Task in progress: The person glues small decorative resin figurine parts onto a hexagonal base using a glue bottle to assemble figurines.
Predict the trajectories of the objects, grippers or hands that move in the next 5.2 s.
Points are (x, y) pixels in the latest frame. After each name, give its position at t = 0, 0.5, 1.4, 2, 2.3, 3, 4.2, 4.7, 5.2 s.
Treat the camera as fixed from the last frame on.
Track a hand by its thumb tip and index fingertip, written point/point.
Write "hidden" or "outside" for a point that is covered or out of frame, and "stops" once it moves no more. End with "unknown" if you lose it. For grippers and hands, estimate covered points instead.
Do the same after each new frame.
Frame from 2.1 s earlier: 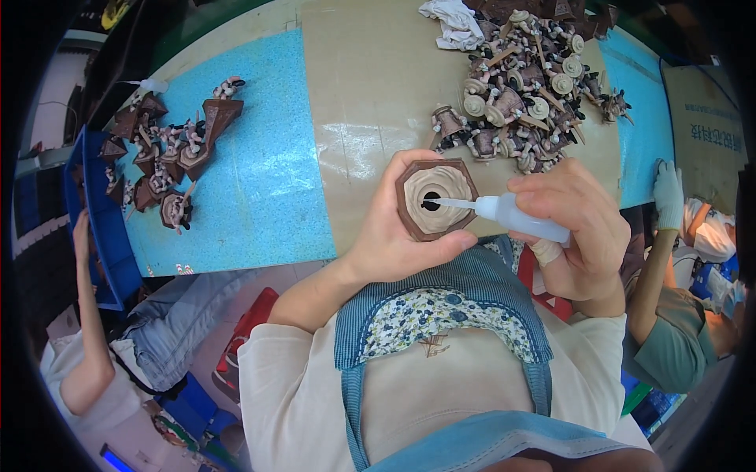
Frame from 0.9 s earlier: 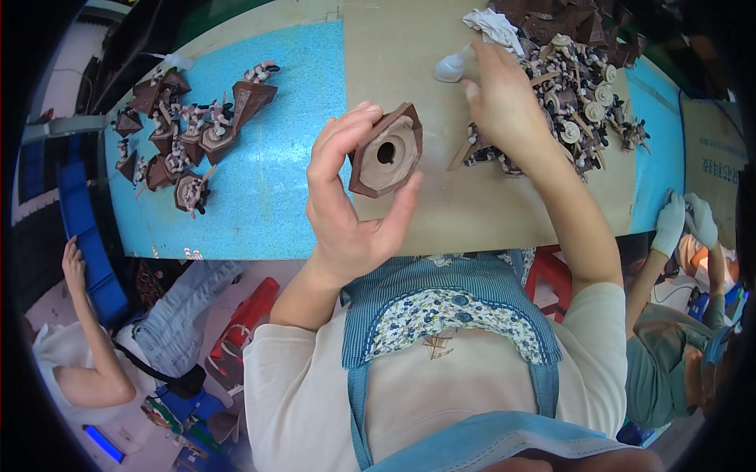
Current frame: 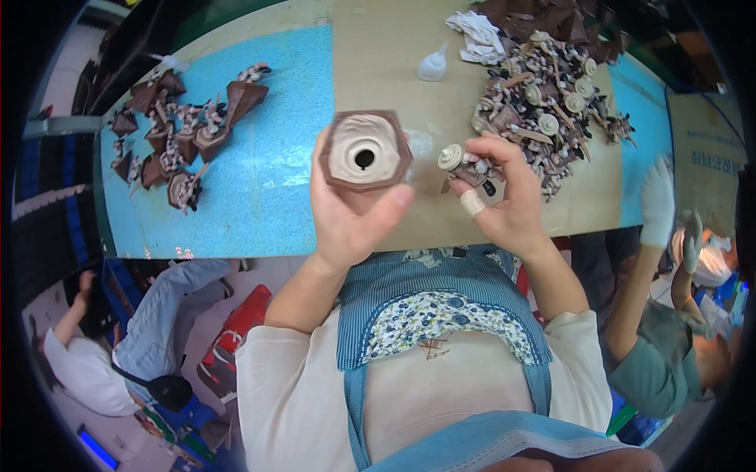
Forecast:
small plastic glue bottle: (432, 66) (432, 66) (432, 66) (432, 66) (432, 66) (435, 75) (564, 198) (559, 212) (513, 69)
brown hexagonal base: (365, 151) (448, 185) (476, 198) (490, 185) (450, 176) (164, 103) hidden hidden hidden
brown hexagonal base: hidden hidden hidden hidden hidden hidden (473, 188) (471, 197) (399, 131)
small resin figurine: (470, 166) (491, 193) (487, 214) (502, 184) (448, 175) hidden hidden hidden hidden
left hand: (414, 197)/(355, 119) (476, 219)/(439, 156) (493, 247)/(481, 166) (499, 244)/(490, 157) (442, 230)/(448, 160) outside (493, 244)/(492, 163) (492, 250)/(490, 176) (415, 173)/(396, 82)
right hand: (457, 186)/(471, 149) (489, 205)/(483, 179) (492, 227)/(499, 207) (507, 205)/(498, 158) (509, 175)/(471, 154) (433, 92)/(427, 59) (560, 215)/(571, 186) (557, 225)/(567, 199) (509, 82)/(508, 58)

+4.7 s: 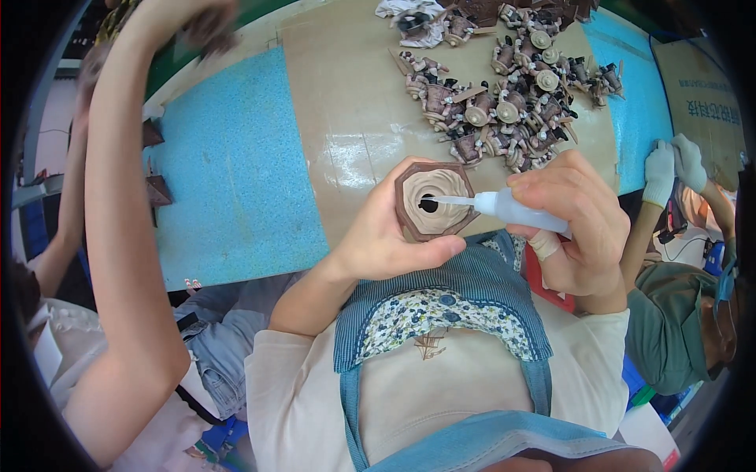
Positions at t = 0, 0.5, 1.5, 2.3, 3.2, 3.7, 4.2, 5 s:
small plastic glue bottle: (517, 209) (468, 52) (458, 54) stops
brown hexagonal base: (433, 201) (349, 150) (293, 160) (382, 179) (376, 198) (383, 175) (373, 190) (422, 180)
small resin figurine: hidden (363, 35) (337, 77) (461, 185) (452, 185) (523, 179) (635, 117) (482, 166)
left hand: (461, 252)/(453, 174) (377, 184)/(332, 104) (350, 160)/(246, 156) (446, 214)/(410, 154) (437, 209)/(412, 168) (437, 225)/(401, 155) (423, 239)/(385, 162) (479, 207)/(433, 150)
right hand: (524, 219)/(527, 193) (467, 66)/(461, 40) (370, 84)/(342, 71) (441, 212)/(456, 165) (456, 199)/(449, 171) (508, 186)/(515, 155) (644, 118)/(651, 131) (470, 182)/(478, 159)

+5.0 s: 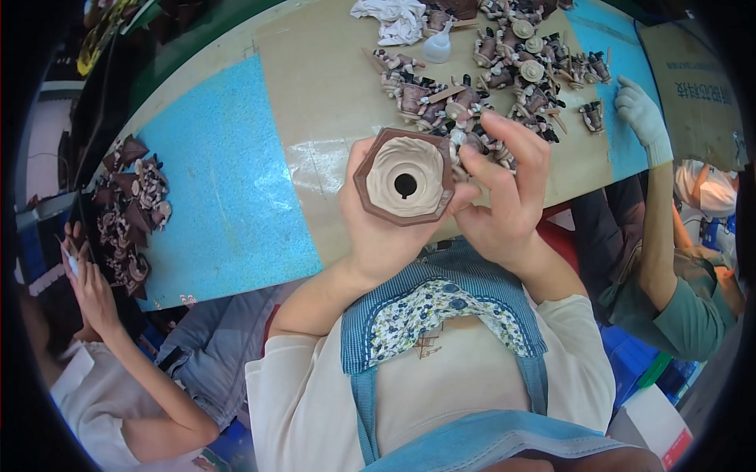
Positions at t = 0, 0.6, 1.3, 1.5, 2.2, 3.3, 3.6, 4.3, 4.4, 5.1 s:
small plastic glue bottle: (437, 46) (437, 46) (437, 46) (437, 46) (437, 46) (495, 74) (475, 130) (491, 220) (491, 222) (498, 78)
brown hexagonal base: (405, 178) (379, 212) (430, 207) (426, 218) (351, 185) (166, 162) stops
brown hexagonal base: hidden hidden hidden hidden hidden (343, 128) (355, 166) (411, 207) (412, 209) (369, 195)
small resin figurine: (468, 159) (459, 182) (455, 211) (451, 225) (371, 170) hidden hidden hidden hidden hidden
left hand: (468, 203)/(414, 146) (436, 235)/(406, 171) (454, 248)/(442, 162) (457, 253)/(446, 180) (365, 222)/(365, 149) (346, 159)/(342, 123) (377, 183)/(346, 138) (445, 253)/(419, 165) (444, 256)/(420, 167) (400, 223)/(367, 164)
right hand: (457, 177)/(464, 152) (461, 191)/(444, 169) (464, 217)/(467, 205) (455, 239)/(453, 217) (473, 165)/(438, 158) (486, 73)/(479, 47) (474, 143)/(460, 104) (502, 230)/(496, 200) (502, 231)/(496, 201) (494, 85)/(496, 55)

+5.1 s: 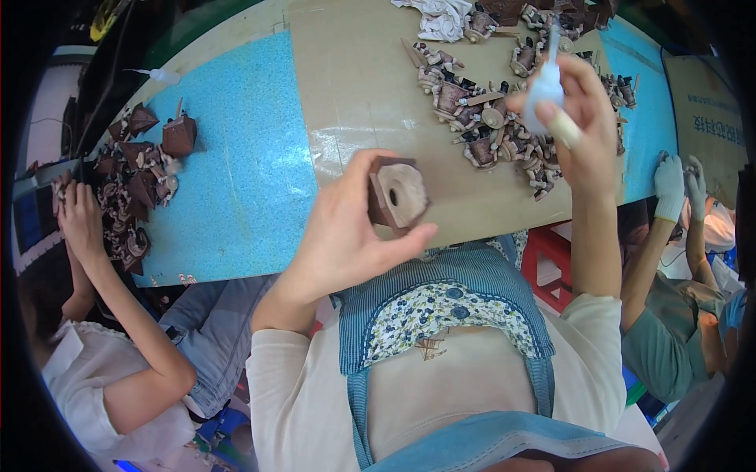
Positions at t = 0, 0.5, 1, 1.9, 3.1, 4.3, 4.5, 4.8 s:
small plastic glue bottle: (545, 97) (490, 47) (488, 47) (488, 47) (488, 47) (557, 94) (543, 106) (529, 154)
brown hexagonal base: (398, 195) (364, 143) (345, 165) (458, 188) (439, 199) (200, 164) stops
brown hexagonal base: hidden hidden hidden hidden hidden (416, 33) (372, 143) (392, 170)
small resin figurine: (451, 99) (451, 99) (449, 96) (527, 195) (458, 191) (198, 142) stops
left hand: (427, 226)/(399, 162) (385, 176)/(339, 104) (386, 157)/(288, 160) (487, 233)/(468, 144) (451, 251)/(468, 169) (435, 50)/outside (382, 171)/(378, 125) (425, 200)/(387, 132)
right hand: (538, 102)/(542, 71) (499, 53)/(506, 27) (452, 104)/(449, 64) (503, 213)/(514, 170) (503, 197)/(459, 194) (566, 89)/(557, 53) (536, 110)/(539, 76) (518, 172)/(522, 131)

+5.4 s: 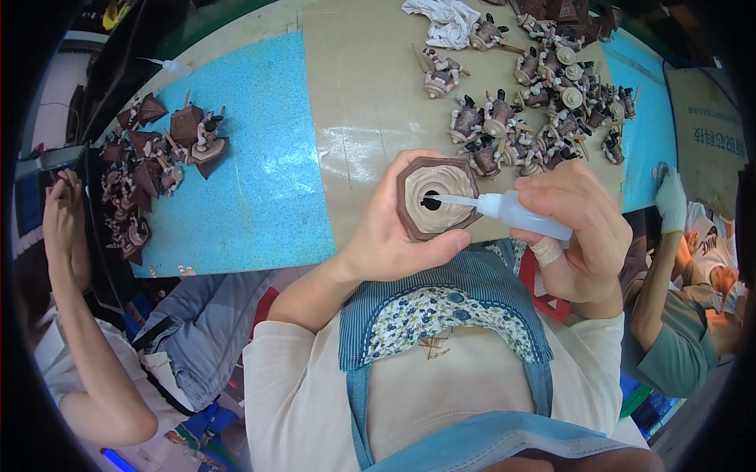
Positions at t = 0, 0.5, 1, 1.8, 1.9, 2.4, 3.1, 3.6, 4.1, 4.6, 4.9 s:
small plastic glue bottle: (520, 214) (541, 120) (501, 59) stops
brown hexagonal base: (437, 197) (412, 194) (364, 127) (296, 164) (286, 171) (285, 170) (417, 210) (415, 184) (444, 192) (468, 215) (467, 225)
small resin figurine: (442, 74) (442, 74) (442, 74) (444, 88) (449, 83) (473, 133) (495, 198) (493, 184) (529, 190) (487, 232) (488, 237)
left hand: (465, 243)/(447, 159) (432, 233)/(415, 168) (388, 167)/(351, 89) (387, 130)/(250, 163) (385, 129)/(236, 176) (410, 120)/(217, 171) (466, 245)/(441, 165) (474, 208)/(440, 165) (476, 245)/(454, 163) (482, 251)/(482, 172) (488, 266)/(495, 192)
right hand: (525, 222)/(530, 197) (535, 139)/(541, 106) (502, 67)/(504, 41) (448, 98)/(447, 66) (451, 99)/(455, 70) (472, 150)/(485, 99) (526, 197)/(482, 178) (479, 200)/(486, 160) (512, 216)/(523, 170) (500, 239)/(495, 211) (486, 240)/(490, 219)

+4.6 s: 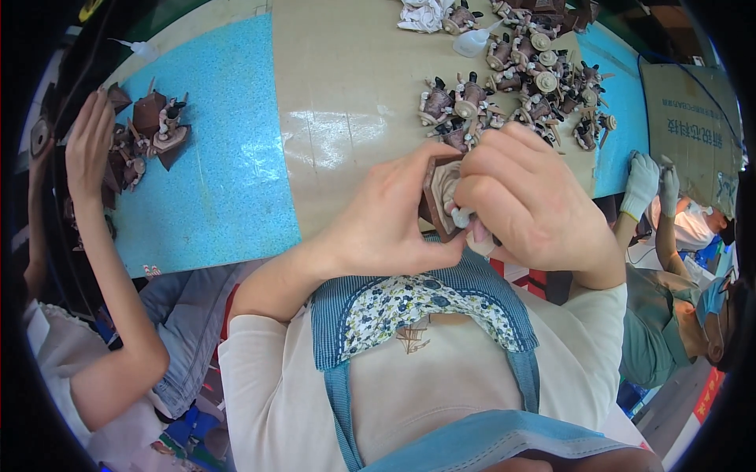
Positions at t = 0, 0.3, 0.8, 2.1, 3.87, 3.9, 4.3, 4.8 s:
small plastic glue bottle: (471, 42) (471, 42) (471, 42) (471, 42) (507, 121) (507, 128) (504, 182) (498, 188)
brown hexagonal base: (444, 197) (443, 207) (403, 181) (420, 188) (196, 123) stops
brown hexagonal base: hidden hidden hidden hidden (358, 132) (362, 137) (399, 170) (403, 175)
small resin figurine: (468, 212) (469, 217) (426, 164) (431, 165) (194, 96) stops
left hand: (458, 235)/(457, 153) (464, 250)/(470, 174) (403, 221)/(435, 146) (428, 223)/(446, 140) (366, 162)/(354, 110) (373, 172)/(365, 115) (432, 222)/(407, 132) (438, 226)/(414, 139)
right hand: (477, 222)/(473, 192) (463, 222)/(469, 199) (469, 167)/(439, 154) (437, 163)/(431, 136) (494, 131)/(498, 99) (492, 141)/(497, 107) (494, 196)/(505, 166) (493, 202)/(504, 172)

